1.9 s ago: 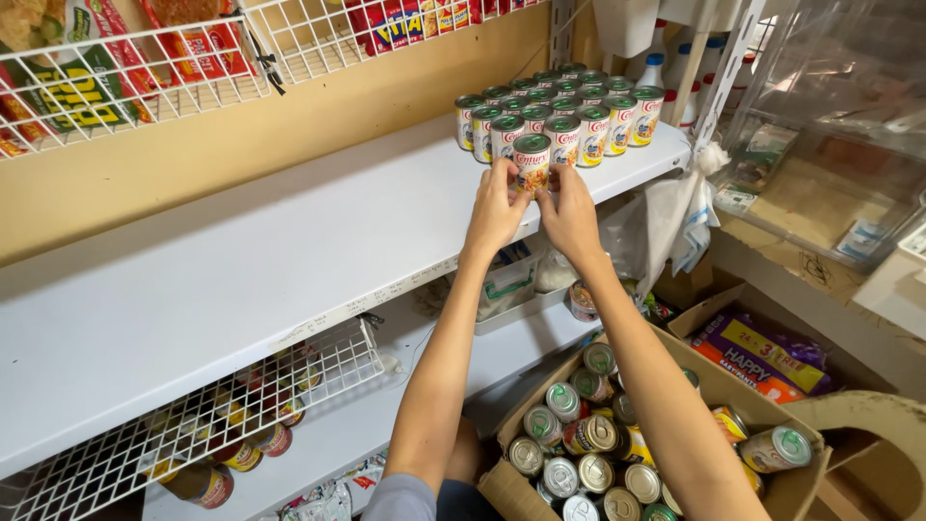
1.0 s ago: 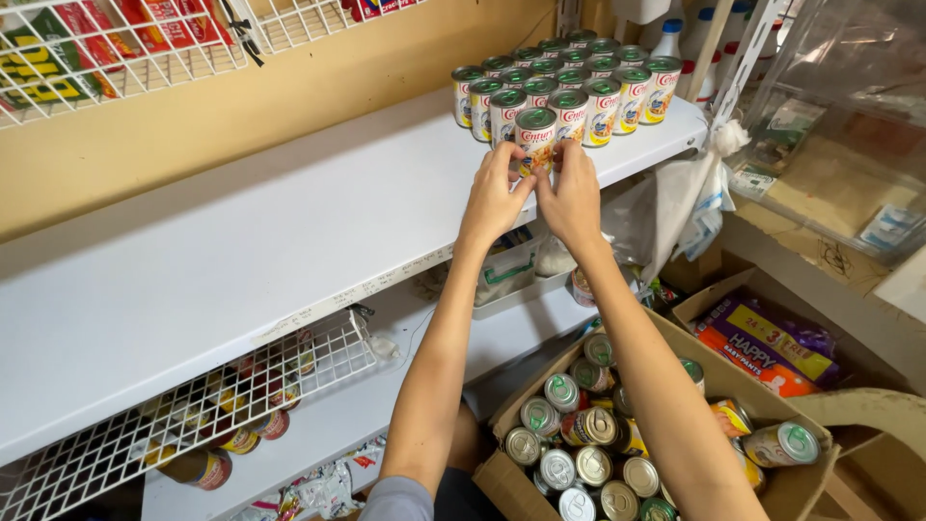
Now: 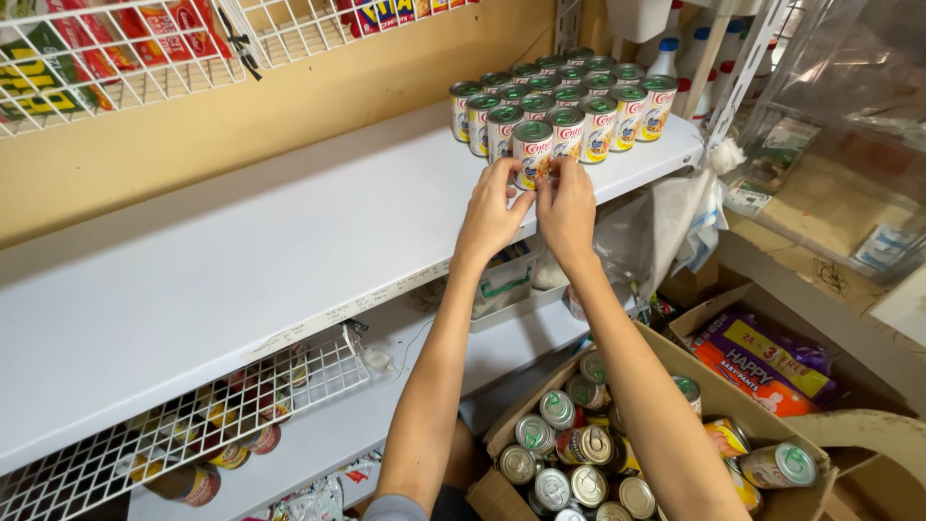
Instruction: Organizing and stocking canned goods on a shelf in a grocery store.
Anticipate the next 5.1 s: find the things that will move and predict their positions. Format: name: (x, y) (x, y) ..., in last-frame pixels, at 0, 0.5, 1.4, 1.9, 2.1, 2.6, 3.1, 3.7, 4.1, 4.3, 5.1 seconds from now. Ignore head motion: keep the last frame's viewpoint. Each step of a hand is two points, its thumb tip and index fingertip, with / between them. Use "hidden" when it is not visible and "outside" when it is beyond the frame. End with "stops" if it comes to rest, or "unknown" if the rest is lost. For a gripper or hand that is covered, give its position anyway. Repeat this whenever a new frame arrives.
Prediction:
white Century Tuna can with green lid: hidden hidden hidden hidden hidden hidden (637, 403) (695, 432) (715, 493) (683, 505) outside
left hand: (534, 193)/(519, 166) (532, 193)/(518, 163) (529, 196)/(515, 164) (533, 196)/(525, 168) (562, 237)/(568, 222) (658, 395)/(660, 384) (625, 408)/(623, 368) (651, 449)/(637, 407) outside/(659, 450) outside/(660, 466) outside/(516, 485)
right hand: (539, 178)/(552, 169) (537, 176)/(550, 168) (535, 175)/(549, 160) (547, 191)/(558, 173) (577, 243)/(586, 224) (661, 406)/(664, 389) (625, 431)/(636, 381) (691, 459)/(700, 419) (701, 507)/(742, 457) (686, 505)/(715, 460) outside/(541, 495)

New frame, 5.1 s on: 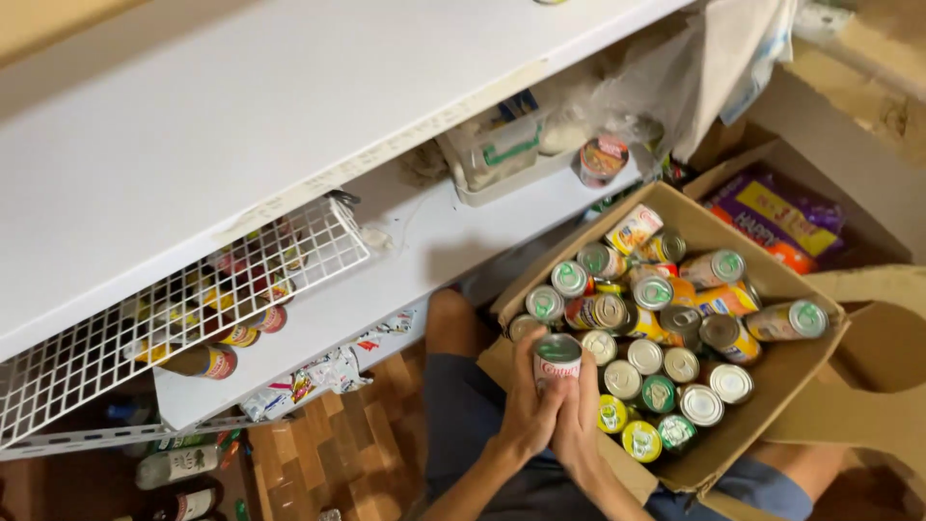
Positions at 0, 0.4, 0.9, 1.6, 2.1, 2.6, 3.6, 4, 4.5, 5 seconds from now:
white Century Tuna can with green lid: (557, 368) (505, 213) outside outside outside outside outside outside outside outside
left hand: (558, 369)/(542, 330) (488, 215)/(486, 170) outside outside outside outside outside outside outside outside
right hand: (572, 372)/(565, 339) (533, 211)/(523, 169) outside outside outside outside outside outside outside outside

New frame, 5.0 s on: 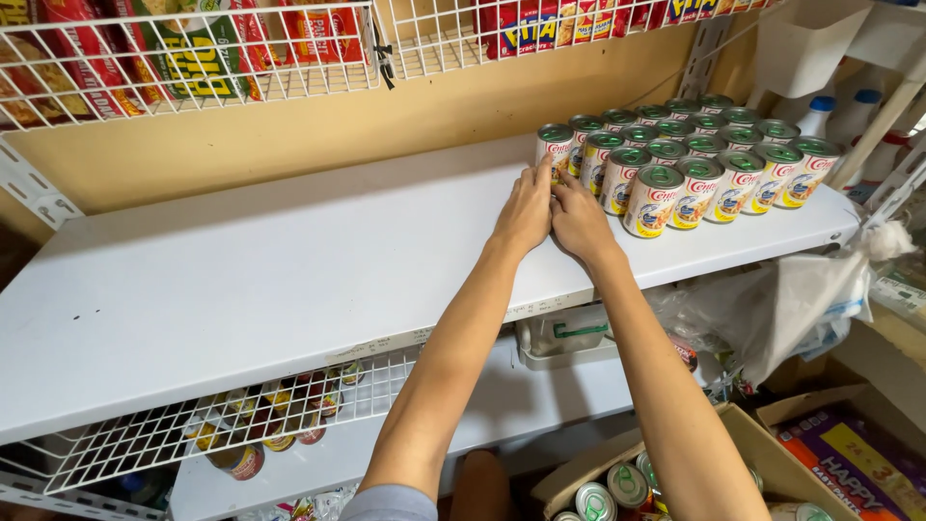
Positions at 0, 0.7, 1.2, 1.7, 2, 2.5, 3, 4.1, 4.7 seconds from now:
left hand: (544, 200)/(547, 153) (544, 199)/(547, 154) (545, 200)/(545, 152) (543, 203)/(544, 153) (548, 199)/(549, 167) (557, 201)/(563, 188) (776, 412)/(769, 392) (699, 515)/(711, 495) (675, 504)/(684, 486)
right hand: (553, 198)/(549, 189) (551, 199)/(548, 190) (551, 200)/(549, 187) (551, 201)/(549, 187) (557, 198)/(551, 183) (568, 206)/(563, 200) (759, 408)/(752, 383) outside/(713, 503) outside/(698, 508)

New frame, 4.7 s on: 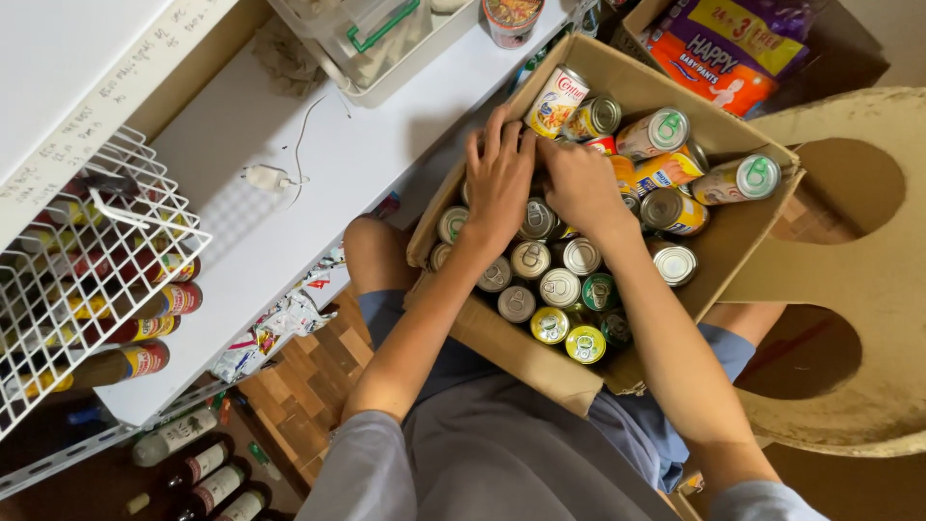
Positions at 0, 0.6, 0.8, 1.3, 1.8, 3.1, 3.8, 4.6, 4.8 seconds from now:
white Century Tuna can with green lid: hidden (526, 148) (542, 193) (547, 277) (463, 319) outside outside outside outside
left hand: (522, 156)/(527, 134) (521, 166)/(540, 131) (529, 210)/(551, 150) (538, 278)/(527, 230) (443, 325)/(453, 285) outside outside outside outside
right hand: (551, 177)/(545, 147) (558, 177)/(546, 100) (548, 221)/(536, 147) (569, 260)/(555, 223) (479, 315)/(481, 260) outside outside outside outside

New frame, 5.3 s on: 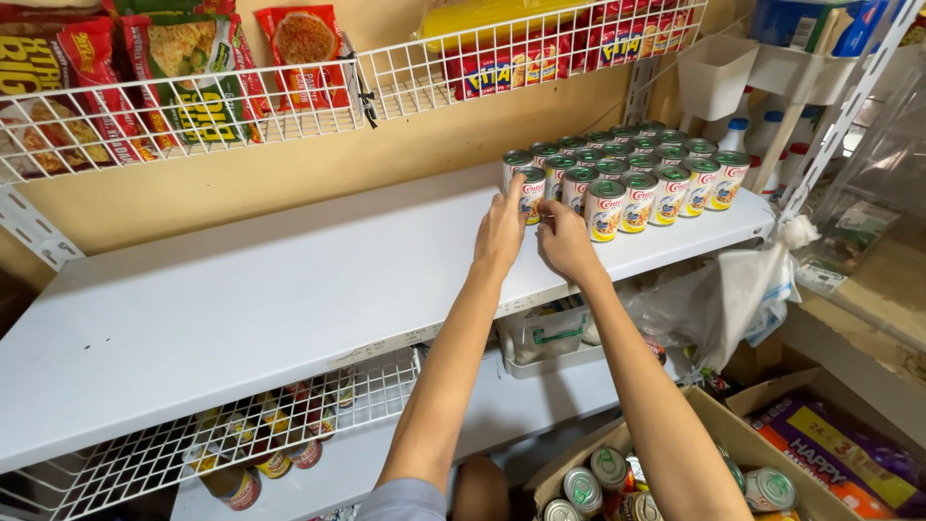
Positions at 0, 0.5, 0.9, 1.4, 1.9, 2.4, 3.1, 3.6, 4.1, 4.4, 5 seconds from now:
left hand: (523, 216)/(519, 174) (520, 215)/(522, 173) (519, 214)/(523, 173) (515, 212)/(522, 170) (517, 217)/(522, 169) (517, 221)/(521, 168) (518, 226)/(519, 167) (517, 228)/(519, 167) (521, 227)/(531, 170) (523, 222)/(535, 177) (655, 321)/(676, 309)
right hand: (543, 225)/(541, 204) (541, 226)/(541, 202) (539, 228)/(542, 201) (537, 231)/(541, 199) (535, 233)/(542, 191) (533, 235)/(542, 190) (533, 234)/(542, 190) (533, 234)/(540, 192) (536, 232)/(540, 196) (546, 220)/(544, 204) (637, 355)/(658, 315)

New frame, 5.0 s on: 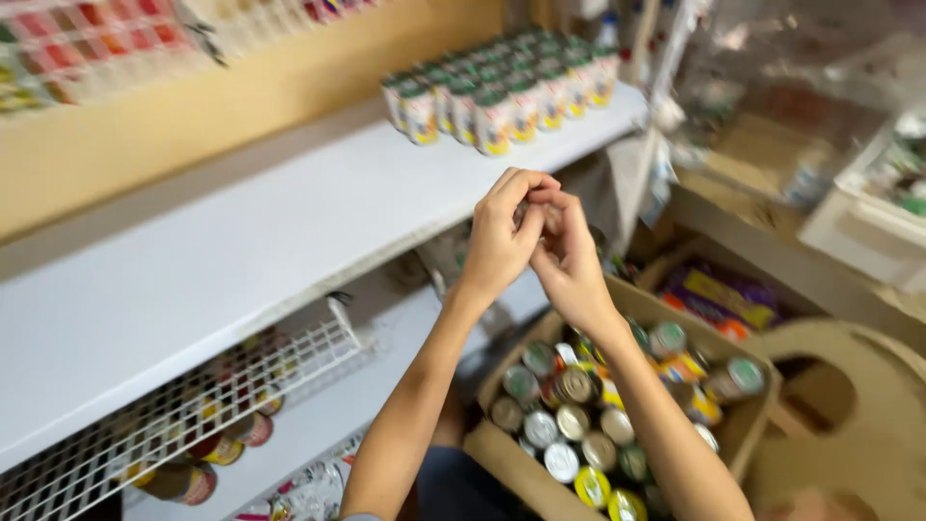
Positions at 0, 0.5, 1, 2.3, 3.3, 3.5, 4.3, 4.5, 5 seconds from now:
white Century Tuna can with green lid: (734, 381) (734, 381) (767, 374) (686, 356) (512, 328) (483, 281) (402, 70) (409, 103) (418, 137)
left hand: (534, 202)/(548, 186) (659, 344)/(673, 337) (736, 381)/(754, 349) (685, 361)/(678, 325) (495, 316)/(499, 300) (471, 270)/(466, 245) (414, 79)/(378, 23) (418, 112)/(396, 68) (425, 146)/(391, 113)
right hand: (527, 238)/(537, 197) (647, 379)/(647, 344) (735, 390)/(762, 364) (720, 353)/(708, 332) (525, 325)/(515, 326) (501, 268)/(487, 262) (416, 38)/(412, 60) (422, 80)/(422, 93) (431, 130)/(432, 123)

